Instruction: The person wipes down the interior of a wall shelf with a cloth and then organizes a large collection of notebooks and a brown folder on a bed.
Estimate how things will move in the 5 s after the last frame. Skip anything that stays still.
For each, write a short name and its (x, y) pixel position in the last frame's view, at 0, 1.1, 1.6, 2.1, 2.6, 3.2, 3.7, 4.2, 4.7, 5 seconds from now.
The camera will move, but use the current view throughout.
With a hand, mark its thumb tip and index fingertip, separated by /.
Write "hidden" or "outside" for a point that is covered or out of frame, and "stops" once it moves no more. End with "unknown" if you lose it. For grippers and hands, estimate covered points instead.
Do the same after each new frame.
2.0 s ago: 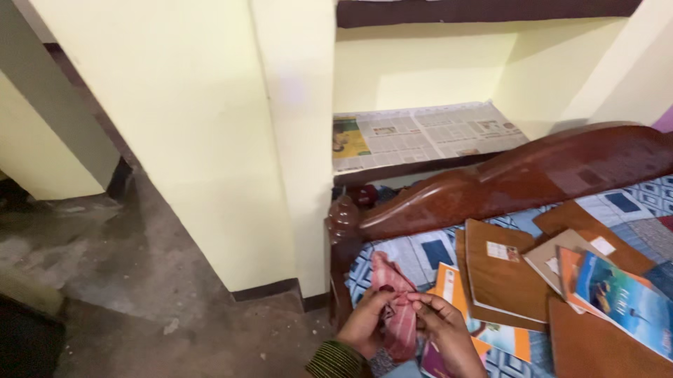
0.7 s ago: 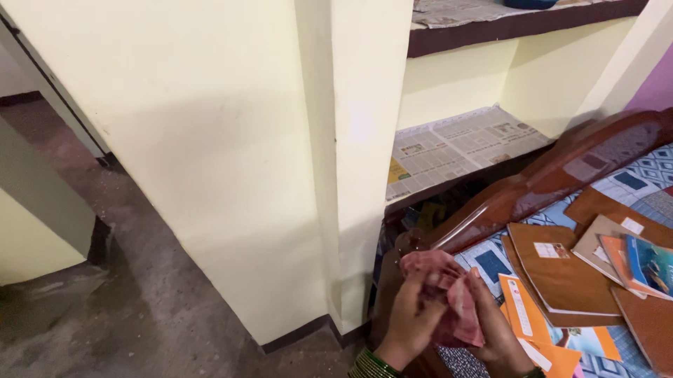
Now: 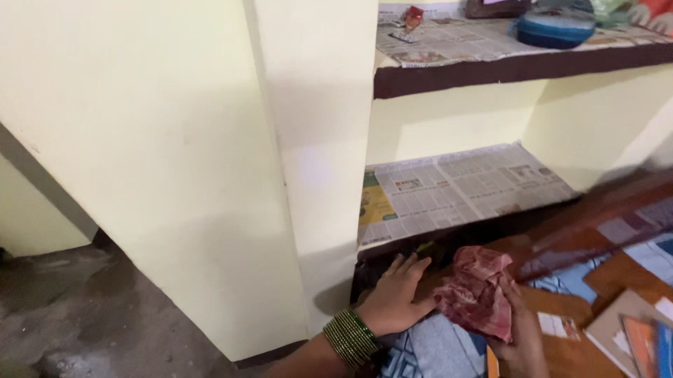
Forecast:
pink checked cloth: (475, 291) (375, 185) (362, 174) (399, 177) (489, 180) (414, 187) (421, 156) (455, 134) (482, 126) (504, 133)
left hand: (435, 303)/(425, 259) (413, 258)/(389, 226) (405, 254)/(385, 218) (399, 257)/(380, 211) (399, 268)/(385, 215) (391, 261)/(390, 219) (427, 218)/(414, 181) (456, 181)/(436, 150) (449, 180)/(438, 150) (448, 177)/(435, 152)
right hand: (474, 323)/(497, 270) (356, 202)/(347, 189) (346, 191)/(340, 188) (385, 195)/(375, 181) (476, 194)/(463, 181) (393, 210)/(384, 192) (403, 170)/(397, 156) (436, 143)/(433, 132) (465, 129)/(464, 122) (483, 135)/(486, 128)

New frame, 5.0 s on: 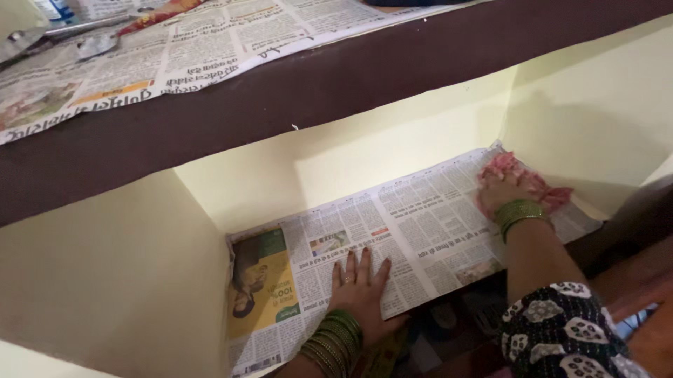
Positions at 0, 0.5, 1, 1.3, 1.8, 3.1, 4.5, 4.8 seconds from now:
pink checked cloth: (519, 180) (559, 232) (391, 242) (369, 219) (444, 186) (536, 221) (394, 209) (402, 221)
left hand: (405, 319)/(384, 258) (409, 319)/(384, 258) (408, 322)/(384, 259) (405, 321)/(378, 256) (399, 315)/(378, 253) (403, 305)/(378, 248) (408, 316)/(378, 251) (371, 364)/(345, 297)
right hand: (482, 188)/(489, 171) (564, 218)/(570, 225) (382, 253)/(361, 236) (338, 234)/(332, 225) (413, 192)/(412, 180) (515, 202)/(546, 202) (344, 213)/(346, 194) (348, 220)/(347, 212)

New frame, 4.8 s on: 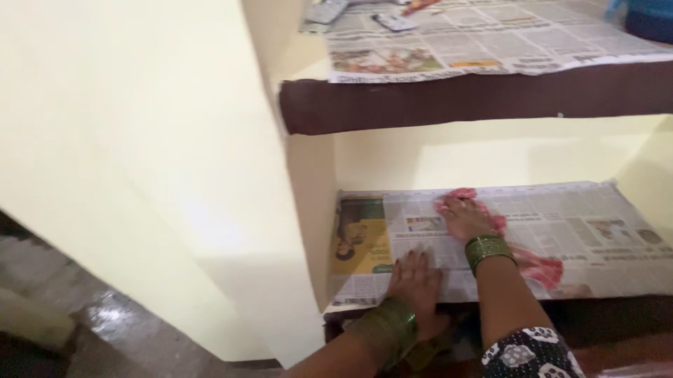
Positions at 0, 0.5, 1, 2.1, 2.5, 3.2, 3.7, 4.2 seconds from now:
pink checked cloth: (489, 227) (437, 251) (389, 260) (429, 320) (414, 279) (421, 275) (556, 286) (482, 249)
left hand: (449, 321)/(439, 265) outside/(351, 321) outside/(351, 328) outside/(363, 353) outside/(361, 335) (353, 365)/(351, 332) (356, 344)/(353, 326) (356, 365)/(355, 328)
right hand: (442, 211)/(438, 205) (388, 233)/(397, 222) (340, 255)/(338, 238) (425, 284)/(413, 273) (432, 256)/(422, 248) (389, 286)/(389, 268) (522, 281)/(533, 268) (477, 270)/(466, 254)

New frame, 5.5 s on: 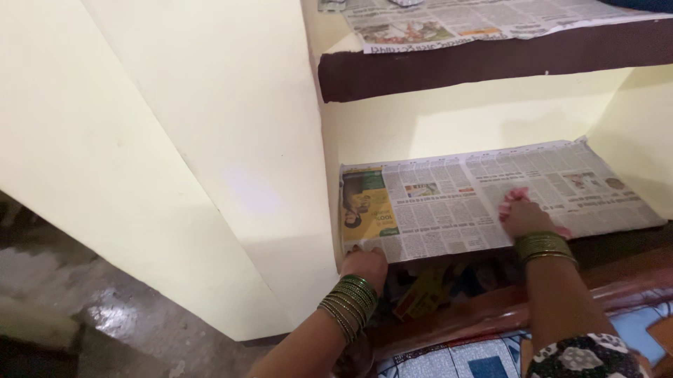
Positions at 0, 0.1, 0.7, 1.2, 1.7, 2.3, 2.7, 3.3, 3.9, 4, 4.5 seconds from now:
pink checked cloth: (524, 208) (520, 204) (428, 219) (499, 217) (564, 196) (601, 174) (443, 137) (503, 140) (572, 144) (577, 147) (608, 167)
left hand: (373, 279)/(370, 260) (376, 275)/(371, 260) (374, 268)/(372, 255) (450, 266)/(452, 226) (486, 253)/(477, 205) (471, 229)/(467, 187) (468, 226)/(469, 185) (471, 217)/(473, 180) (478, 210)/(473, 176) stops
right hand: (503, 214)/(509, 214) (506, 209)/(510, 210) (398, 237)/(399, 218) (471, 227)/(472, 208) (535, 194)/(532, 190) (567, 172)/(564, 169) (445, 148)/(436, 142) (481, 143)/(479, 142) (543, 138)/(553, 133) (547, 146)/(556, 142) (575, 173)/(579, 171)

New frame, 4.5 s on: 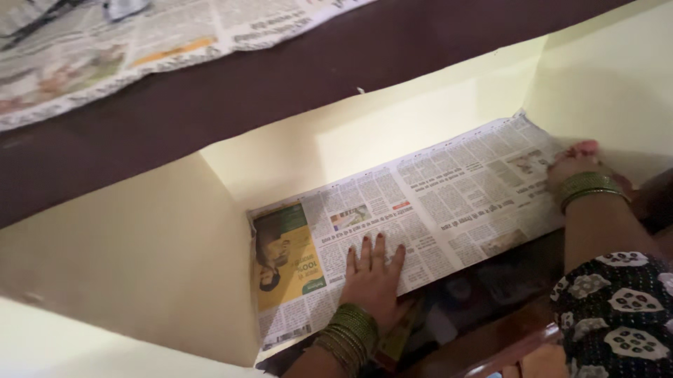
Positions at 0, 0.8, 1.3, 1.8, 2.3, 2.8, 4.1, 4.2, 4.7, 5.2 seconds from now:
pink checked cloth: (587, 158) (532, 194) (428, 223) (430, 244) (348, 295) (287, 340) (369, 338) (336, 353) outside outside
left hand: (417, 298)/(398, 243) (424, 323)/(409, 257) (427, 337)/(404, 267) outside/(357, 345) outside outside outside outside outside outside
right hand: (546, 175)/(551, 168) (508, 220)/(496, 207) (399, 241)/(393, 221) (395, 262)/(394, 243) (307, 310)/(308, 292) (249, 370)/(246, 337) (337, 357)/(335, 330) outside/(304, 353) outside outside

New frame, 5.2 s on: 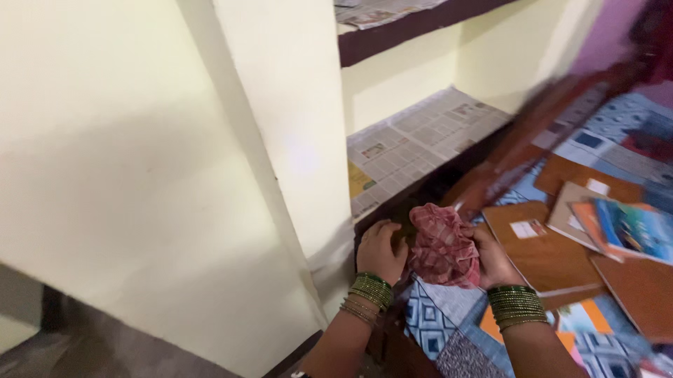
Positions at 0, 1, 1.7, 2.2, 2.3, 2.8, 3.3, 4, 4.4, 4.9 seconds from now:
pink checked cloth: (444, 247) outside outside hidden hidden hidden hidden hidden hidden hidden
left hand: (403, 239)/(396, 227) (429, 335)/(500, 332) outside outside outside unknown
right hand: (460, 230)/(442, 220) outside/(564, 374) outside unknown

